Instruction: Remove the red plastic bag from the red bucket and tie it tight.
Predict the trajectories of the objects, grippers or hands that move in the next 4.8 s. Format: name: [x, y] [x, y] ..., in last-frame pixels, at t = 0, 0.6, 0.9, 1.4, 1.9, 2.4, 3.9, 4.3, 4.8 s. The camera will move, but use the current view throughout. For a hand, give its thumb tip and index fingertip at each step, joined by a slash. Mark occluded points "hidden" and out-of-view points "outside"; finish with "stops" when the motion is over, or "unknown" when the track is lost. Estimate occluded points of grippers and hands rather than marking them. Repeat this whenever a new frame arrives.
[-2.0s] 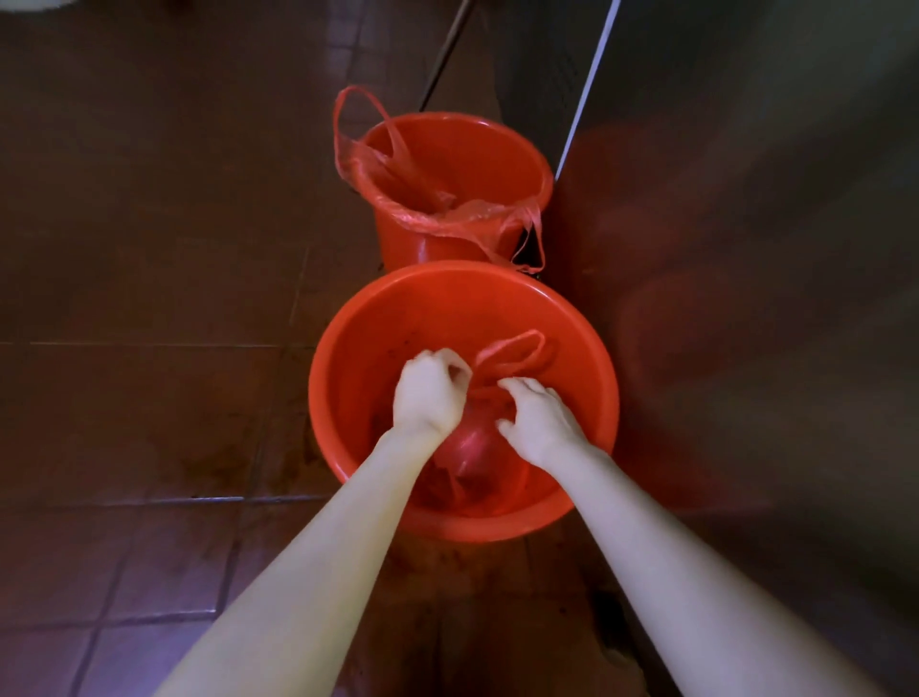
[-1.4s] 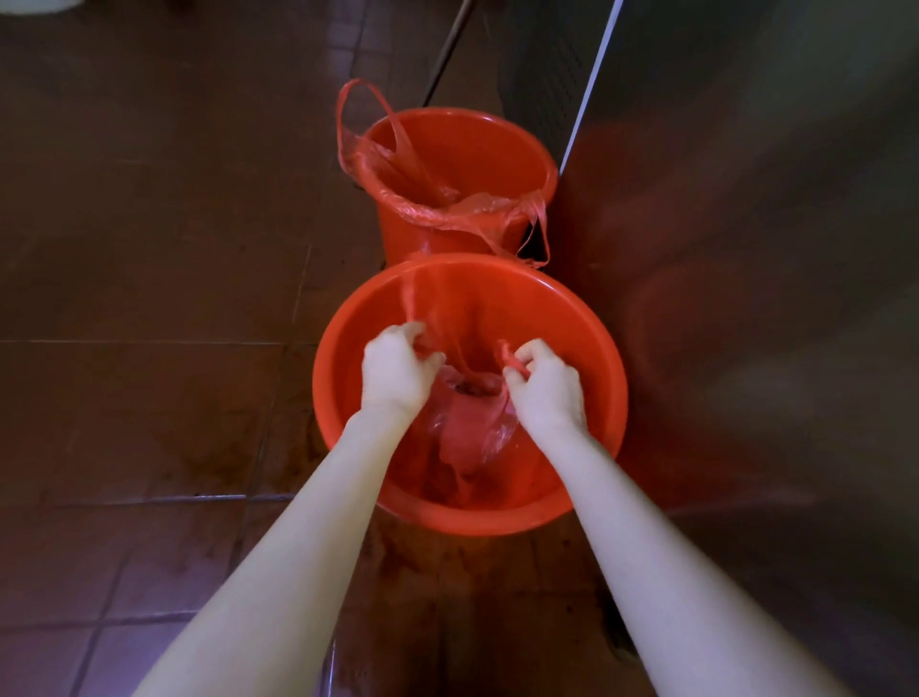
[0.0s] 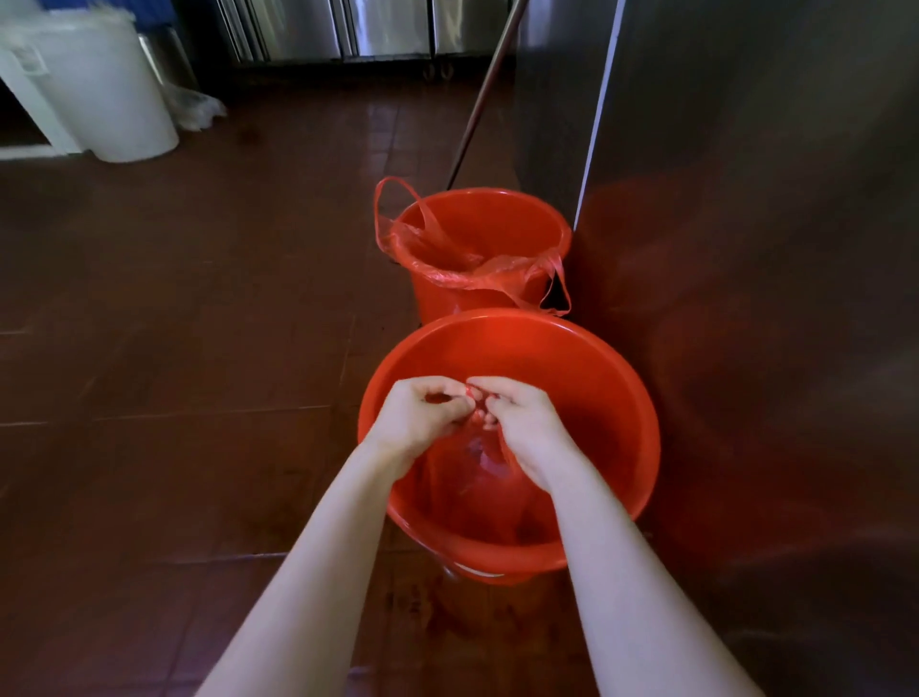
red plastic bag: [478, 479] [475, 488] [481, 485] [496, 492] [486, 491] [491, 492] [503, 475] [510, 490] [507, 481]
left hand: [471, 404]/[479, 402] [462, 397]/[464, 416] [457, 402]/[467, 412] [495, 445]/[504, 445] [476, 416]/[479, 423] [460, 404]/[465, 412] [452, 374]/[443, 379] [439, 419]/[446, 416] [409, 413]/[405, 412]
right hand: [491, 401]/[459, 387] [462, 401]/[443, 399] [500, 396]/[484, 404] [497, 405]/[485, 409] [491, 417]/[479, 420] [477, 440]/[488, 414] [499, 370]/[499, 367] [513, 412]/[508, 412] [557, 410]/[553, 408]

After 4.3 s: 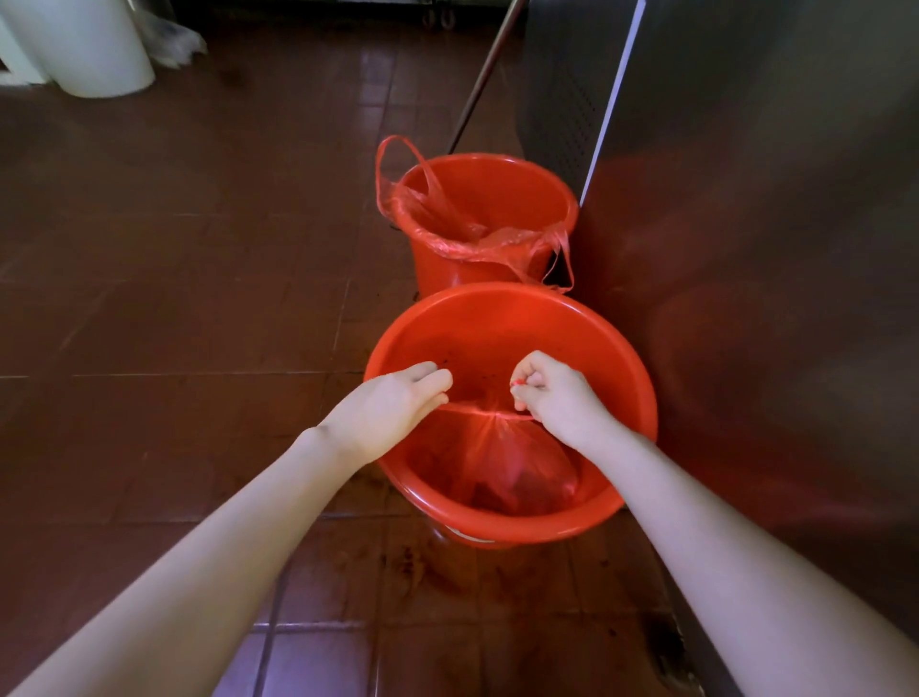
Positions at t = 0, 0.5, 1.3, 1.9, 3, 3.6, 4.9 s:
red plastic bucket: [510, 414] [510, 414] [489, 412] [309, 379] [273, 293] [263, 300] [263, 300]
red plastic bucket: [484, 221] [484, 221] [484, 221] [484, 221] [471, 236] [495, 360] [472, 444]
red plastic bag: [510, 463] [507, 455] [297, 312] stops
red plastic bag: [470, 236] [470, 236] [470, 236] [470, 236] [470, 236] [470, 236] [477, 449]
left hand: [447, 393]/[452, 390] [417, 386]/[412, 384] [468, 540]/[462, 507] [367, 473]/[355, 460] [355, 316]/[337, 319] [406, 357]/[368, 279] [428, 295]/[464, 291]
right hand: [517, 388]/[514, 388] [561, 388]/[559, 386] [583, 520]/[591, 473] [473, 375]/[469, 351] [488, 265]/[467, 254] [544, 445]/[514, 437] [524, 308]/[523, 327]

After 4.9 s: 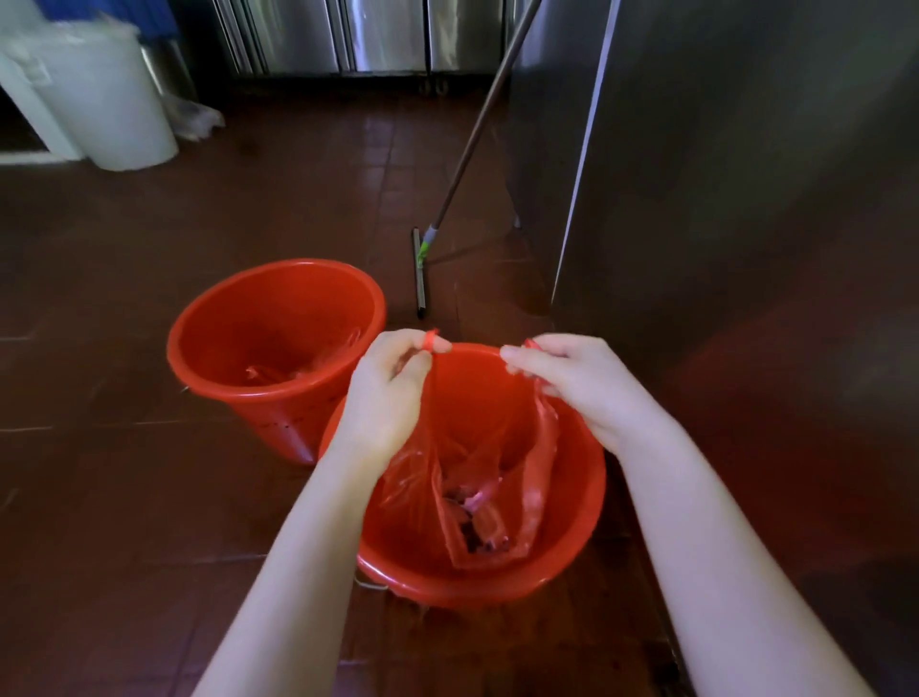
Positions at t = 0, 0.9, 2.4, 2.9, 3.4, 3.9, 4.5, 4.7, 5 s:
red plastic bucket: [464, 474] [464, 474] [464, 474] [464, 474] [464, 474] [464, 474] [462, 467] [478, 437] [483, 378]
red plastic bag: [474, 481] [470, 498] [452, 497] [451, 487] [460, 496] [461, 515] [460, 519] [485, 490] [501, 417]
left hand: [419, 345]/[449, 340] [452, 401]/[457, 391] [421, 385]/[401, 406] [404, 388]/[392, 415] [418, 381]/[395, 402] [338, 489]/[311, 500] [369, 556]/[363, 529] [421, 538]/[411, 510] [472, 433]/[461, 414]
right hand: [499, 353]/[500, 369] [448, 372]/[453, 379] [425, 452]/[430, 406] [481, 372]/[475, 384] [432, 390]/[449, 408] [522, 480]/[539, 491] [476, 479]/[458, 470] [493, 441]/[480, 442] [504, 392]/[497, 384]

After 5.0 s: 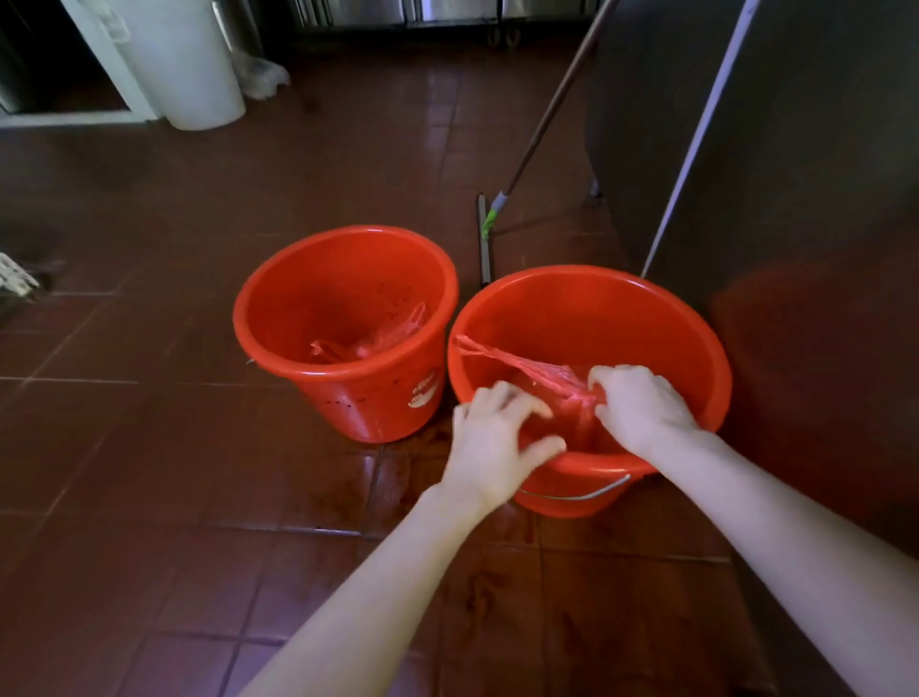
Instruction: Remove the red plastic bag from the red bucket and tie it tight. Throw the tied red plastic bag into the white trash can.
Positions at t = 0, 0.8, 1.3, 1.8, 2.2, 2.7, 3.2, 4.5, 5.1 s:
red plastic bucket: [352, 328] [301, 427] [298, 508] [298, 508] [298, 508] [298, 508] [298, 508] hidden hidden
red plastic bag: [373, 339] [373, 339] [364, 544] [356, 535] [104, 408] hidden hidden outside outside
red plastic bag: [577, 414] [564, 435] [561, 445] [570, 416] outside hidden hidden outside outside
left hand: [563, 443]/[548, 417] [371, 507]/[363, 496] [347, 549]/[356, 499] [314, 502]/[330, 503] [3, 390]/[105, 346] unknown
right hand: [598, 395]/[589, 384] [588, 399]/[578, 401] [577, 410]/[573, 405] [604, 376]/[593, 359] [780, 2]/[741, 6] unknown

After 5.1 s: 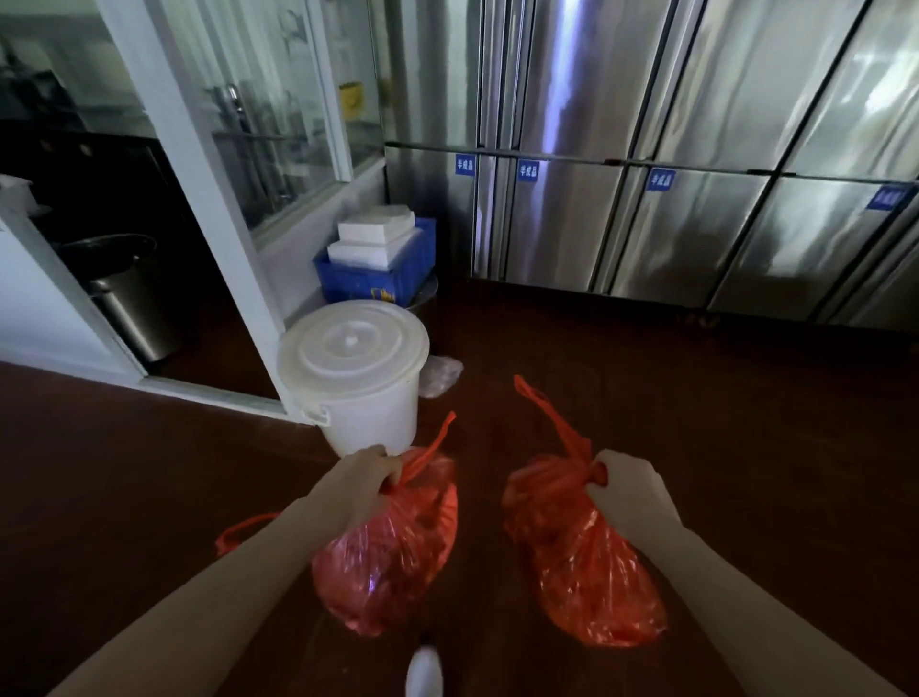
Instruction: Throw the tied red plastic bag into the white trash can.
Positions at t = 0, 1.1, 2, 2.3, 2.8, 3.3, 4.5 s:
red plastic bag: [388, 543] [465, 356] [447, 357] [435, 358] stops
red plastic bag: [582, 553] [503, 341] [475, 343] [457, 329] stops
white round trash can lid: [353, 345] [353, 345] [353, 345] [353, 345] [355, 354] [346, 366] [367, 572]
left hand: [381, 497]/[388, 490] [457, 353]/[460, 353] [455, 356]/[456, 353] [402, 324]/[401, 318] [355, 343]/[347, 332] [342, 355]/[336, 346] [361, 549]/[348, 560]
right hand: [591, 485]/[592, 489] [515, 350]/[512, 351] [473, 357]/[470, 357] [426, 315]/[423, 312] [362, 339]/[356, 331] [372, 344]/[367, 343] [386, 494]/[371, 496]

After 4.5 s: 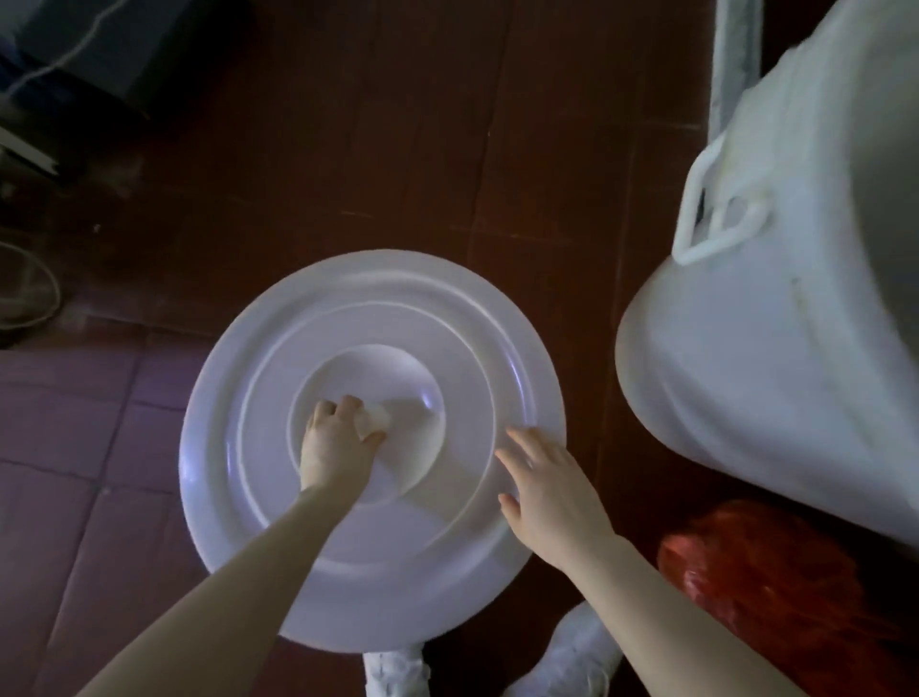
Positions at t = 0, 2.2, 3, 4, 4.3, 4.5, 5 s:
red plastic bag: [747, 575] [735, 569] outside outside [819, 266] [793, 296] [770, 307]
red plastic bag: [862, 647] outside hidden outside outside [899, 390] [845, 370]
white round trash can lid: [372, 443] [441, 407] stops
left hand: [378, 437]/[359, 413] [804, 618]/[798, 609] unknown
right hand: [498, 488]/[495, 440] outside unknown

